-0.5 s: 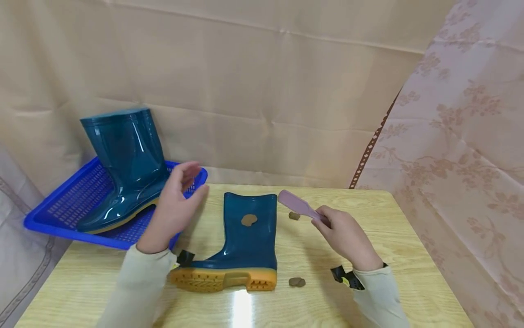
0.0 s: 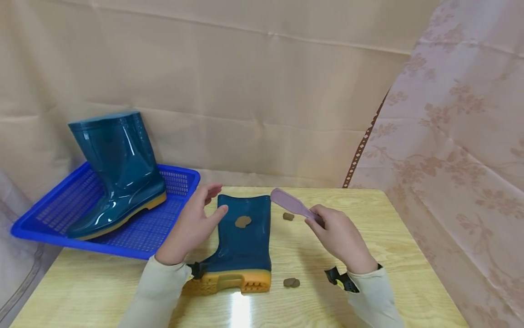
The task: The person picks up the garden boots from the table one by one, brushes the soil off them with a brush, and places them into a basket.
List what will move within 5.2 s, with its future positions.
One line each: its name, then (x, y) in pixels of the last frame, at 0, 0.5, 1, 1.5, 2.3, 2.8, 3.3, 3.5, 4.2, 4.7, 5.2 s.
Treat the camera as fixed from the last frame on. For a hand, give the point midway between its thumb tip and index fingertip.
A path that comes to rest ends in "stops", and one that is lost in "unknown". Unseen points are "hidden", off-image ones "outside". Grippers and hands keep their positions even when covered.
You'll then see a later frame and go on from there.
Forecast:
teal rubber boot with yellow sole: (239, 249) (239, 249) (239, 249) (239, 249) (240, 248) (241, 247) (242, 246) (243, 242) (250, 216) (257, 220) (256, 219)
mauve cleaning brush: (294, 205) (292, 208) (290, 211) (289, 212) (289, 214) (291, 215) (292, 215) (291, 216) (291, 210) (290, 201) (290, 201)
left hand: (225, 195) (231, 208) (228, 213) (221, 221) (231, 224) (232, 223) (237, 218) (238, 210) (237, 185) (247, 201) (234, 197)

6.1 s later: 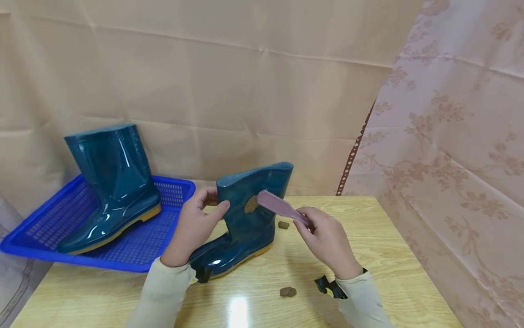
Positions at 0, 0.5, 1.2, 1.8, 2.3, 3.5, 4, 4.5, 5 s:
mauve cleaning brush: (281, 207) (279, 203) (279, 204) (276, 207) (273, 216) (273, 221) (274, 221) (279, 222) (270, 233)
right hand: (295, 218) (294, 213) (295, 215) (290, 218) (286, 225) (285, 230) (286, 229) (289, 232) (283, 236)

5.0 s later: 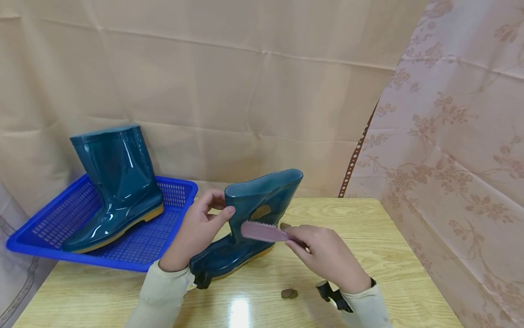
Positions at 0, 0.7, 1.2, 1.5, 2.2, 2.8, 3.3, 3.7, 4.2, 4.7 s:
mauve cleaning brush: (271, 234) (281, 226) (277, 224) (281, 223) (278, 224) (275, 223) (278, 229) (274, 224) (280, 224) (275, 226)

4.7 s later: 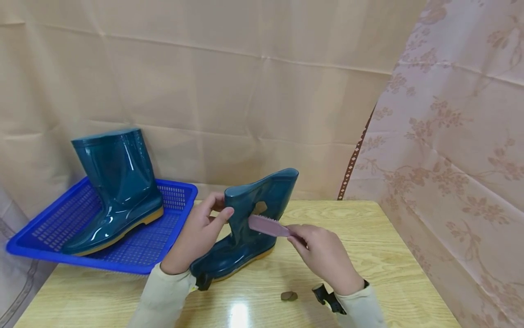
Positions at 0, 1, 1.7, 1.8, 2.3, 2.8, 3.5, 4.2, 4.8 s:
mauve cleaning brush: (274, 228) (281, 225) (277, 223) (278, 223) (269, 237) (284, 221) (276, 224) (274, 231) (276, 222)

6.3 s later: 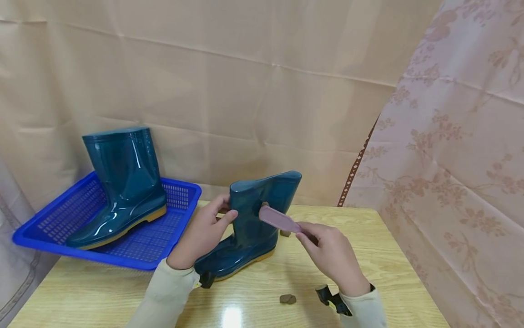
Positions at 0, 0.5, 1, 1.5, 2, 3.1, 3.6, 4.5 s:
mauve cleaning brush: (284, 222) (277, 232) (284, 223) (283, 223) (286, 220) (285, 235) (285, 228) (280, 222)

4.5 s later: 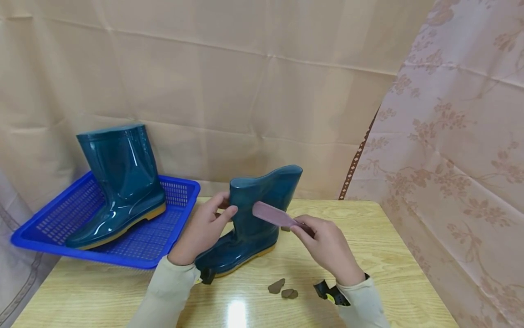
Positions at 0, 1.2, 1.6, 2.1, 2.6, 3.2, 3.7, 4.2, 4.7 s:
teal rubber boot with yellow sole: (255, 225) (255, 223) (256, 223) (263, 222) (264, 218) (273, 210) (256, 208) (254, 195) (245, 206)
mauve cleaning brush: (279, 218) (306, 199) (334, 189) (318, 205) (310, 220) (306, 222) (295, 224) (298, 210) (294, 205)
left hand: (238, 202) (237, 204) (236, 206) (240, 196) (238, 203) (270, 212) (276, 225) (261, 197) (225, 191)
right hand: (292, 227) (313, 220) (335, 211) (323, 220) (315, 229) (305, 231) (300, 233) (308, 225) (303, 221)

